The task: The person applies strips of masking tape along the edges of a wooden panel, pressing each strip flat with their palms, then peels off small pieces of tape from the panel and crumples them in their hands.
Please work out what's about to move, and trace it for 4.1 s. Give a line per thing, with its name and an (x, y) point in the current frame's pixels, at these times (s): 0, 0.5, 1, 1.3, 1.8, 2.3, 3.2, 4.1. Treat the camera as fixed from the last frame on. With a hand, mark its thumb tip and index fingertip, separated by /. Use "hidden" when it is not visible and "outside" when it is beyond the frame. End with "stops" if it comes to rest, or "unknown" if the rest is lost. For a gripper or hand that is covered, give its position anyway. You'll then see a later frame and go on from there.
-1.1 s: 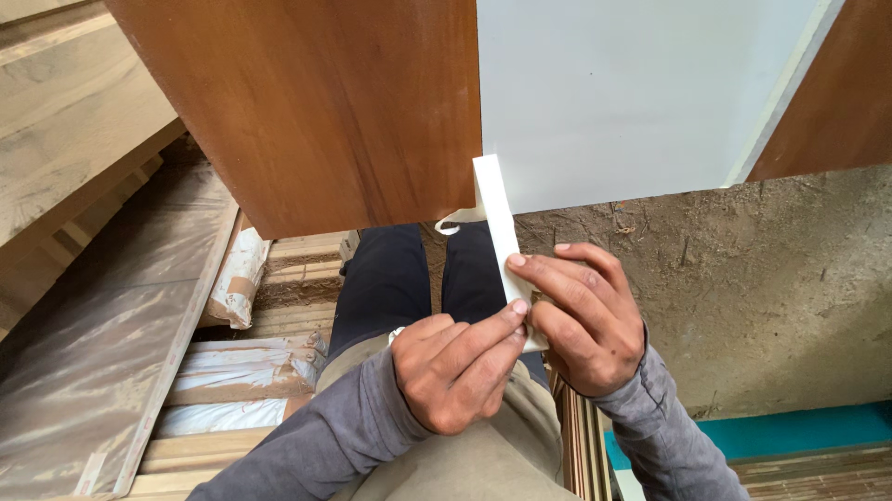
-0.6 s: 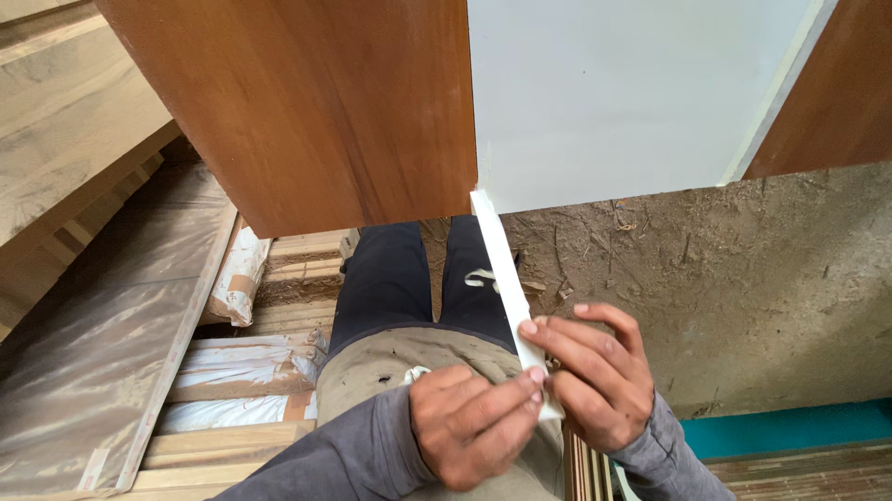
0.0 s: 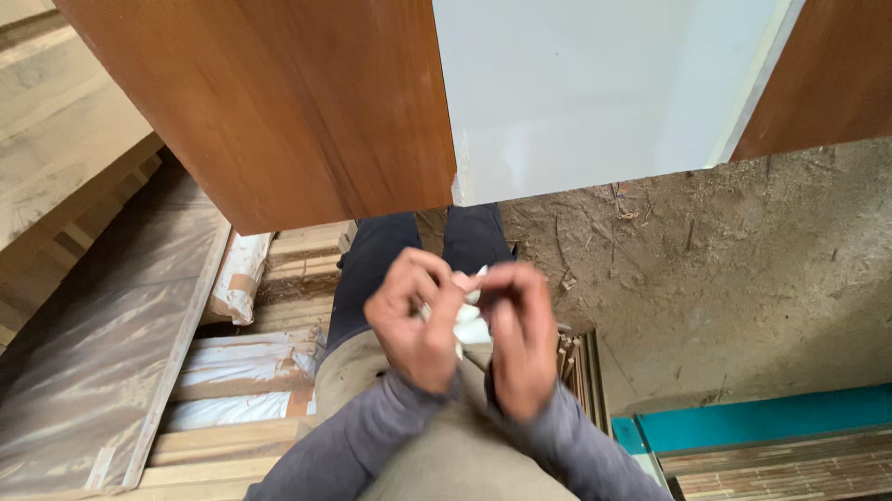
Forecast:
white masking tape: (470, 317) (434, 320) (426, 310) (427, 312) (424, 306) (406, 266) (449, 220) (430, 241)
left hand: (457, 289)/(437, 317) (429, 254)/(419, 238) (412, 244)/(408, 236) (412, 243)/(407, 233) (401, 241)/(399, 228) (434, 245)/(445, 217) (446, 210)/(444, 207) (438, 200)/(431, 203)
right hand: (498, 297)/(485, 277) (474, 230)/(486, 190) (476, 225)/(484, 188) (474, 217)/(494, 194) (475, 219)/(476, 204) (494, 231)/(484, 234) (577, 97)/(587, 100) (580, 100)/(580, 105)

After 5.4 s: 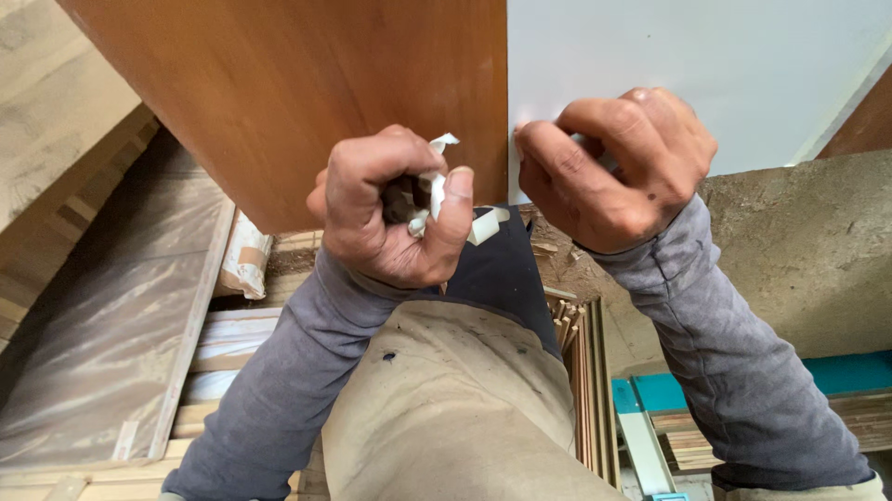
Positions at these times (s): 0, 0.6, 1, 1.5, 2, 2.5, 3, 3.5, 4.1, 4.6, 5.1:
white masking tape: (436, 199) (437, 193) (439, 193) (439, 194) (438, 193) (442, 191) (443, 188) (448, 283) (344, 307) (471, 102) (279, 292)
left hand: (463, 170)/(415, 152) (459, 160)/(422, 155) (463, 157)/(428, 156) (462, 158)/(428, 157) (460, 158)/(429, 157) (466, 152)/(435, 153) (466, 145)/(439, 146) (456, 277)/(433, 249) (305, 229)/(314, 235) (229, 167)/(296, 62) (309, 227)/(467, 11)
right hand: (546, 122)/(527, 124) (552, 155)/(531, 151) (547, 132)/(530, 125) (549, 140)/(539, 123) (541, 151)/(541, 133) (545, 142)/(544, 127) (539, 155)/(549, 148) (512, 293)/(529, 254) (313, 356)/(318, 300) outside (437, 283)/(434, 43)

